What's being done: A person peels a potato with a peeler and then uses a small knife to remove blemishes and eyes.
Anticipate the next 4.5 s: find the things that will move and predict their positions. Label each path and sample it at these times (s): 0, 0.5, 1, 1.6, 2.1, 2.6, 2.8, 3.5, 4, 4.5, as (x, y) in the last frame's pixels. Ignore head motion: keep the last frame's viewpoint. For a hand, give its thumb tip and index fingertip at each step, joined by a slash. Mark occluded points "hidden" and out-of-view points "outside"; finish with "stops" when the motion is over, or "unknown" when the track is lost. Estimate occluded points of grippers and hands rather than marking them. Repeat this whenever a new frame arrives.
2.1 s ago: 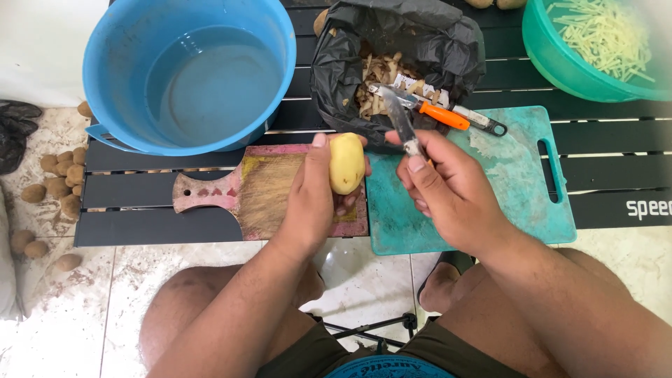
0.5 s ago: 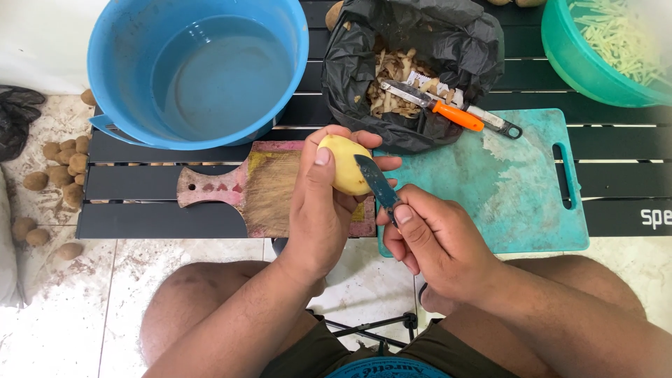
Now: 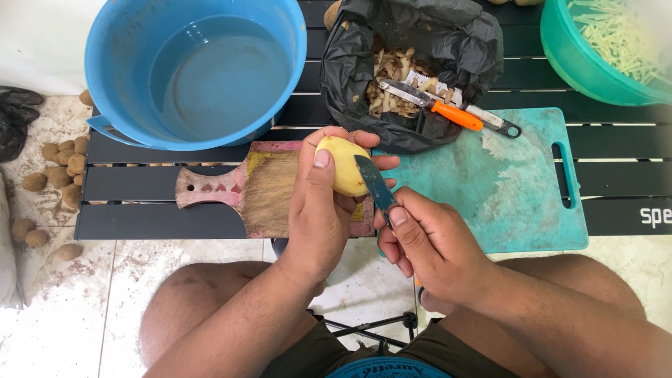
peeled yellow potato: (344, 166) (350, 169) (345, 166) (349, 169) (350, 169) (347, 168) (350, 171) (349, 170) (343, 163) (381, 154)
small knife with orange handle: (390, 208) (392, 205) (387, 206) (389, 206) (396, 204) (388, 206) (387, 207) (387, 213) (416, 173) (441, 132)
left hand: (320, 152)/(348, 140) (326, 153)/(354, 142) (320, 155)/(348, 142) (328, 154)/(351, 144) (324, 156)/(349, 143) (325, 157)/(349, 143) (330, 159)/(352, 146) (331, 161)/(354, 146) (325, 149)/(343, 133) (402, 163)/(388, 86)
right hand: (394, 211)/(383, 233) (397, 208)/(382, 230) (393, 208)/(380, 231) (393, 205)/(381, 232) (398, 204)/(385, 227) (391, 207)/(380, 232) (391, 206)/(379, 230) (388, 207)/(373, 231) (417, 172)/(399, 192) (427, 142)/(413, 114)

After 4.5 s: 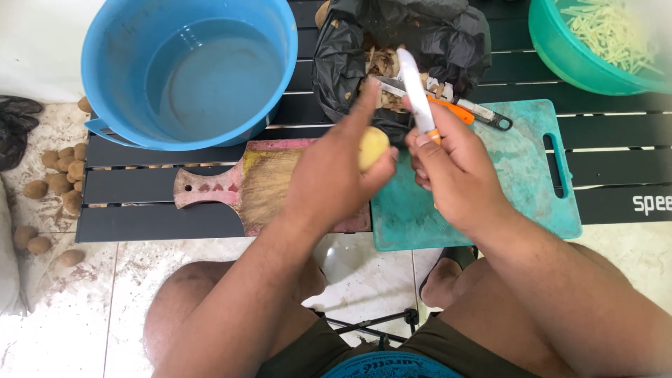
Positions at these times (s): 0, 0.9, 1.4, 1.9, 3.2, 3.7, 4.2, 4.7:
peeled yellow potato: (371, 149) (331, 159) (327, 160) (332, 162) (351, 169) (363, 147) (362, 148) (366, 156)
small knife with orange handle: (428, 126) (392, 183) (397, 180) (398, 184) (444, 72) (439, 108) (423, 141) (421, 148)
left hand: (392, 157)/(376, 83) (297, 120)/(357, 135) (292, 121)/(353, 143) (297, 124)/(357, 140) (351, 140)/(361, 153) (366, 157)/(360, 127) (379, 169)/(363, 121) (384, 180)/(371, 129)
right hand: (415, 136)/(401, 109) (396, 187)/(378, 199) (402, 185)/(381, 198) (385, 201)/(375, 193) (420, 77)/(418, 83) (438, 104)/(424, 123) (422, 142)/(413, 168) (420, 151)/(409, 171)

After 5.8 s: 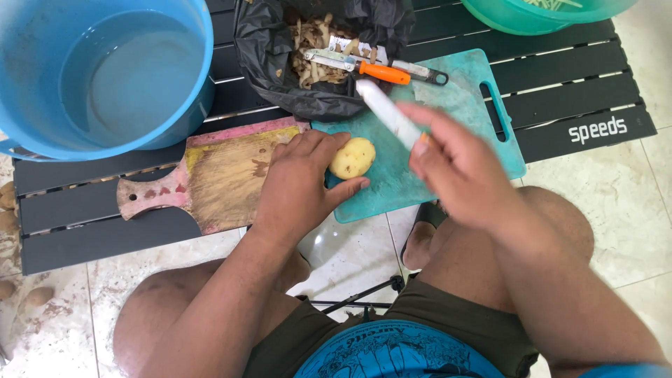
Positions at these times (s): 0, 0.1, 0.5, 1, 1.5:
peeled yellow potato: (352, 159) (351, 158) (304, 122) (259, 146) (265, 144)
small knife with orange handle: (416, 139) (412, 161) (387, 124) (354, 180) (347, 182)
left hand: (366, 183)/(347, 138) (363, 177)/(346, 134) (296, 131)/(296, 107) (211, 119)/(270, 121) (224, 121)/(280, 116)
right hand: (416, 143)/(396, 106) (412, 161)/(392, 129) (393, 129)/(372, 103) (363, 186)/(340, 151) (357, 187)/(332, 154)

